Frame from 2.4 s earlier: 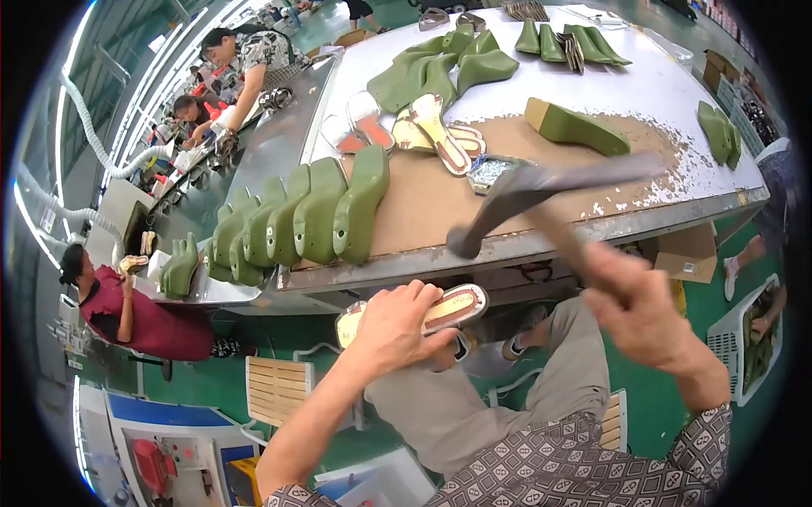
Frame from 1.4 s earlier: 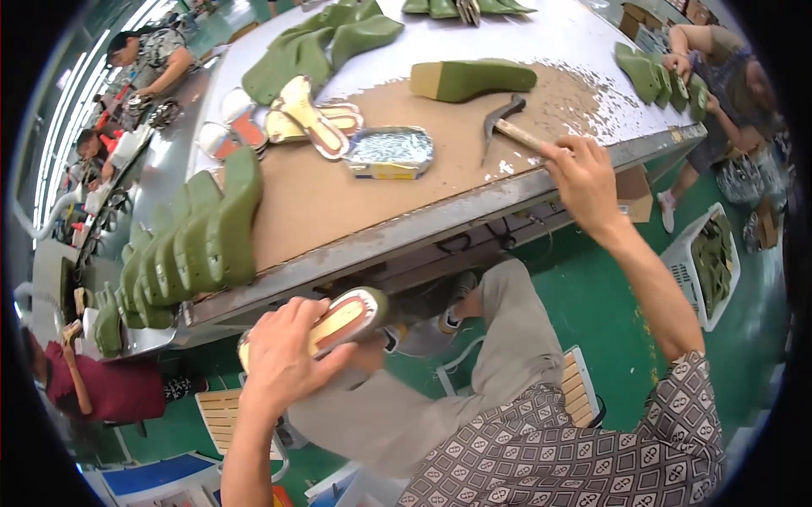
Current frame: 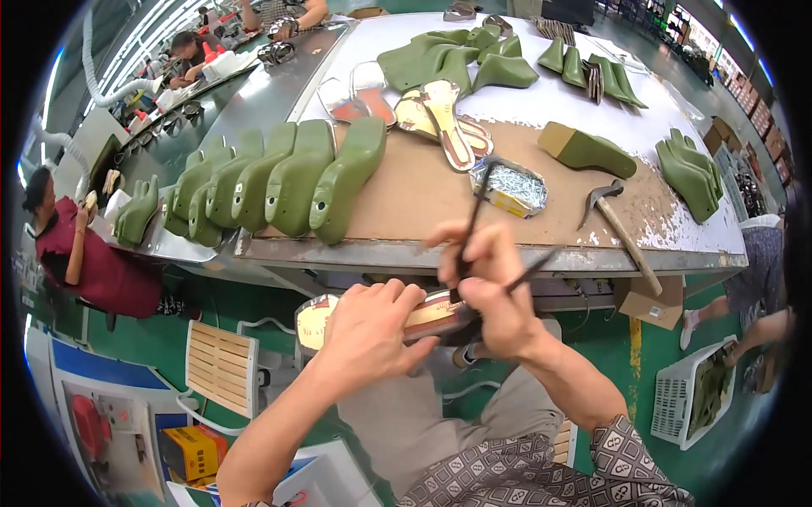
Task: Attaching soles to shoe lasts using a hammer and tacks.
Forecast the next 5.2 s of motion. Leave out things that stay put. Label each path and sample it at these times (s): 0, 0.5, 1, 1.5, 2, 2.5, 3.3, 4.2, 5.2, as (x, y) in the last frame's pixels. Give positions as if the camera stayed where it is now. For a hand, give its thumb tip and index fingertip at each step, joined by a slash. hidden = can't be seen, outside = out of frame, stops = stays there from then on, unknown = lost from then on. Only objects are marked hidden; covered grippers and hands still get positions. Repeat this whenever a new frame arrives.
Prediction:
cobbler's hammer with wooden handle: (619, 231) (619, 231) (619, 231) (619, 231) (644, 237) (630, 243) (562, 284) (546, 282) (568, 295)
black metal pincers: (480, 273) (544, 251) (558, 312) hidden hidden hidden hidden hidden hidden
left hand: (429, 339)/(415, 303) (434, 340)/(420, 299) (506, 187)/(496, 184) (495, 164)/(494, 161) (449, 244)/(451, 235) (436, 303)/(431, 297) (429, 310)/(428, 299) (422, 339)/(416, 295) (437, 308)/(438, 296)
right hand: (465, 280)/(473, 255) (562, 224)/(562, 213) (575, 336)/(571, 319) (576, 303)/(583, 287) (654, 270)/(649, 248) (638, 280)/(637, 252) (596, 356)/(596, 313) (588, 345)/(586, 303) (585, 353)/(590, 317)

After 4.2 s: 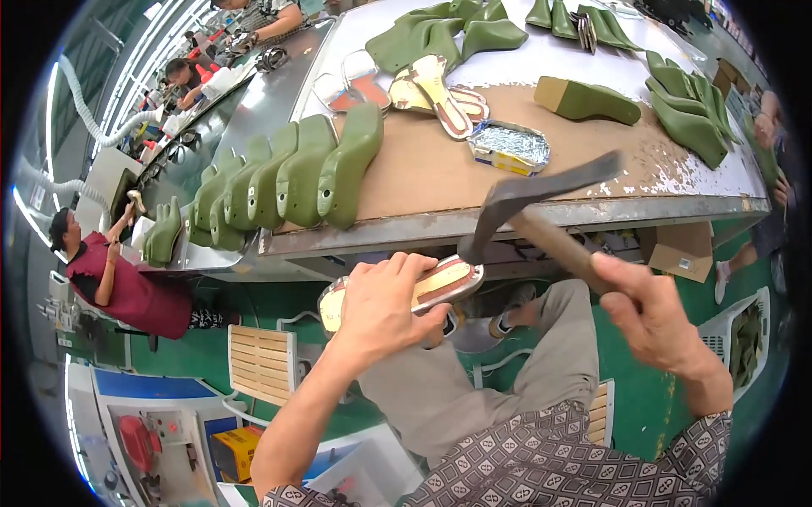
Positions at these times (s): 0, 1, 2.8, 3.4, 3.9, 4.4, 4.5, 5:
cobbler's hammer with wooden handle: (548, 237) (584, 251) (612, 272) (577, 277) (542, 236) (544, 243) (532, 227) (641, 90)
left hand: (442, 309)/(431, 266) (452, 277)/(452, 265) (449, 268)/(444, 265) (453, 269)/(453, 265) (458, 282)/(447, 269) (442, 310)/(429, 263) (439, 313)/(423, 267) (445, 312)/(424, 274)
right hand: (606, 303)/(597, 257) (609, 312)/(610, 274) (629, 328)/(633, 291) (606, 336)/(607, 298) (595, 305)/(580, 262) (599, 304)/(588, 253) (598, 291)/(582, 237) (637, 240)/(640, 175)

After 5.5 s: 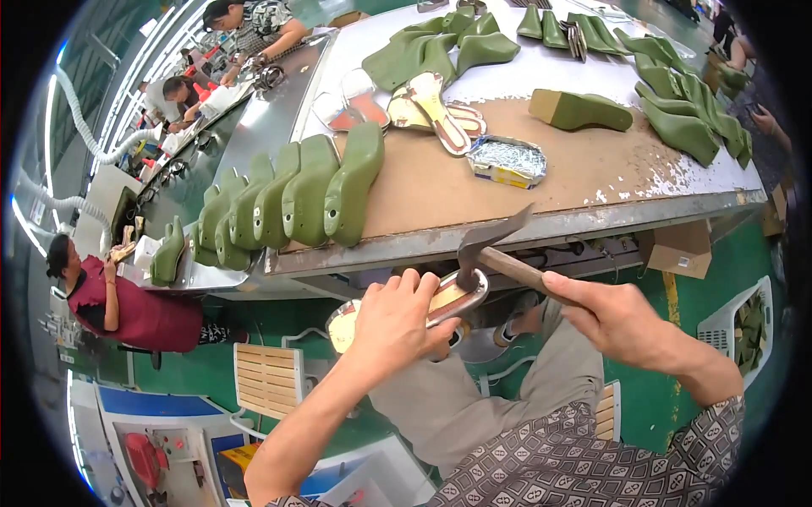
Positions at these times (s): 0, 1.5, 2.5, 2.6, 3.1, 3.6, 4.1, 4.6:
cobbler's hammer with wooden handle: (510, 267) (636, 178) (632, 171) (631, 169) (630, 169) (626, 167) (639, 184) (639, 184)
green shoe last with tacked insole: (407, 308) (349, 176) (404, 174) (408, 166) (406, 159) stops
green shoe last with tan toe: (580, 110) (580, 110) (580, 110) (580, 110) (580, 110) (580, 110) (559, 115) (555, 113)
yellow and red insole: (363, 100) (363, 100) (363, 100) (363, 100) (363, 100) (344, 100) (352, 109) (367, 101)
yellow and red insole: (439, 114) (439, 114) (439, 114) (439, 114) (460, 95) (467, 89) stops
left hand: (450, 323)/(430, 289) (343, 198)/(289, 183) (390, 195)/(378, 152) (410, 158)/(399, 119) (450, 100)/(430, 89) (352, 133)/(326, 120) (343, 110)/(331, 122) (366, 111)/(358, 123)
right hand: (574, 318)/(553, 280) (650, 217)/(647, 195) (652, 216)/(645, 192) (651, 218)/(644, 193) (652, 227)/(645, 196) (644, 230)/(639, 199) (582, 127)/(574, 92) (571, 144)/(560, 103)

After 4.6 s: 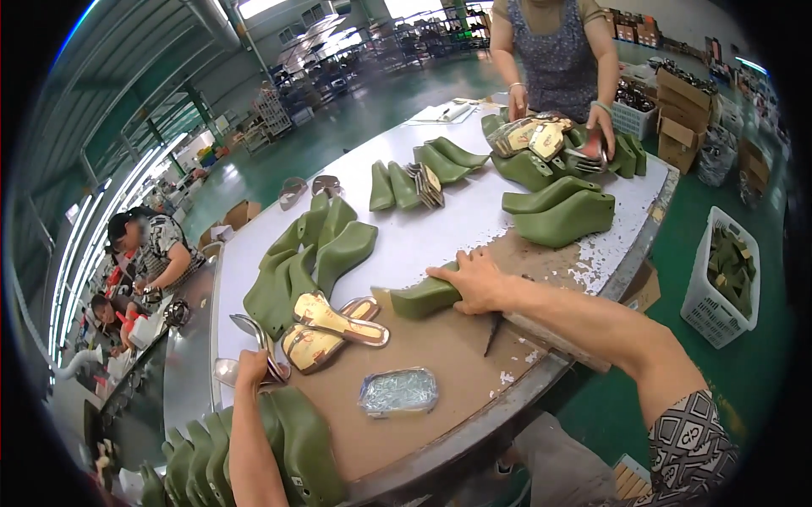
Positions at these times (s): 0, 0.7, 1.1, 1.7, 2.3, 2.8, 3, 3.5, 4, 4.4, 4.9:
green shoe last with tan toe: (429, 294) (389, 326) (396, 309) (344, 502) outside outside outside outside outside outside outside
yellow and red insole: (259, 345) (256, 347) (173, 332) (235, 433) outside outside outside outside outside outside outside
left hand: (263, 351)/(263, 363) (265, 354)/(255, 347) (192, 327)/(178, 334) (309, 497)/(344, 466) outside outside outside outside (389, 395)/(377, 393) (370, 381)/(367, 379) (366, 502)/(360, 486)
right hand: (461, 310)/(432, 272) (420, 337)/(419, 294) (423, 326)/(431, 295) outside/(398, 502) outside outside outside outside outside outside outside

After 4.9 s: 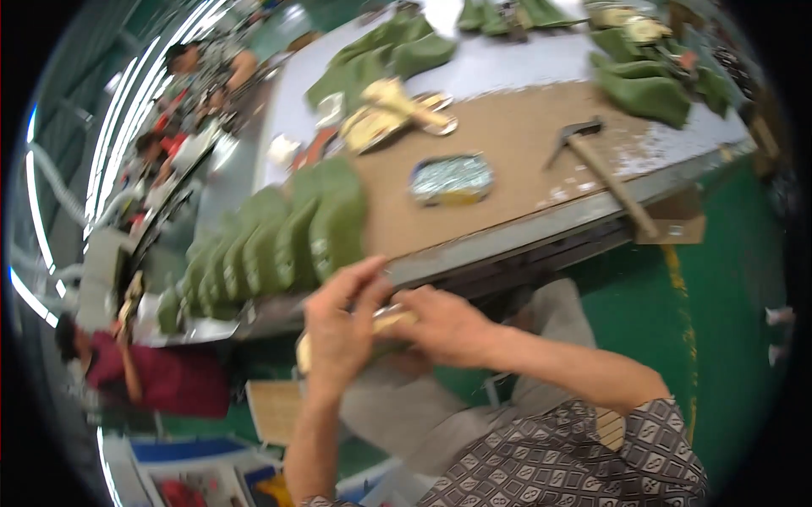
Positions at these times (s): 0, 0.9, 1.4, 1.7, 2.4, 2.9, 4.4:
cobbler's hammer with wooden handle: (605, 177) (544, 236) (425, 292) (479, 269) (401, 281) (445, 213) (474, 271)
green shoe last with tan toe: (381, 345) (364, 346) (359, 350) stops
yellow and red insole: (378, 323) (358, 336) (355, 341) stops
left hand: (378, 285)/(378, 264) (395, 323)/(394, 318) (407, 336)/(393, 320) (397, 355)/(376, 311) (408, 349)/(379, 319) (403, 348)/(375, 319) (401, 355)/(373, 298)
right hand: (407, 358)/(383, 330) (582, 272)/(565, 239) (505, 329)/(466, 291) (534, 320)/(513, 273) (497, 319)/(453, 275) (515, 309)/(499, 237) (520, 304)/(503, 269)

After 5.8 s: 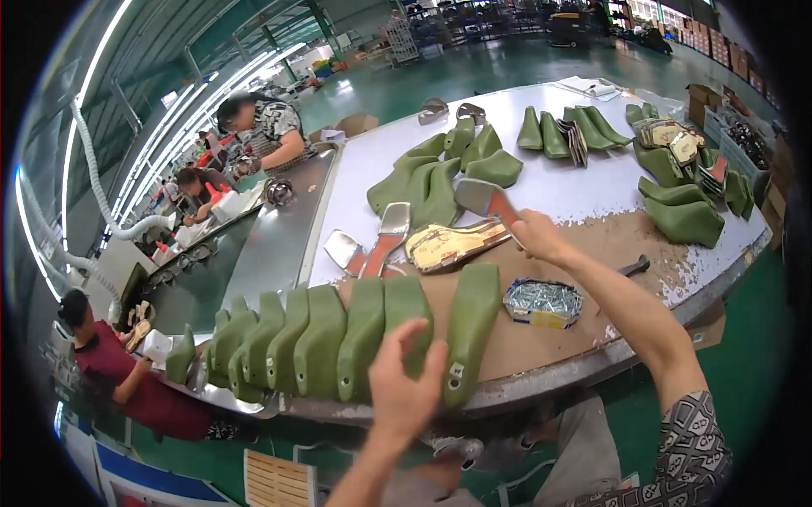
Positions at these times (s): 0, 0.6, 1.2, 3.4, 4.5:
yellow and red insole: (497, 207) (681, 272) (629, 257) (406, 472) hidden
green shoe last: (439, 195) (448, 186) (507, 275) (413, 490) hidden
left hand: (441, 347)/(417, 320) (460, 219)/(435, 172) (459, 348)/(475, 308) (337, 472)/(322, 448) (526, 279)/(523, 269)
right hand: (511, 233)/(516, 232) (692, 361)/(695, 340) (614, 369)/(606, 331) (454, 458)/(423, 453) (436, 467)/(418, 448)

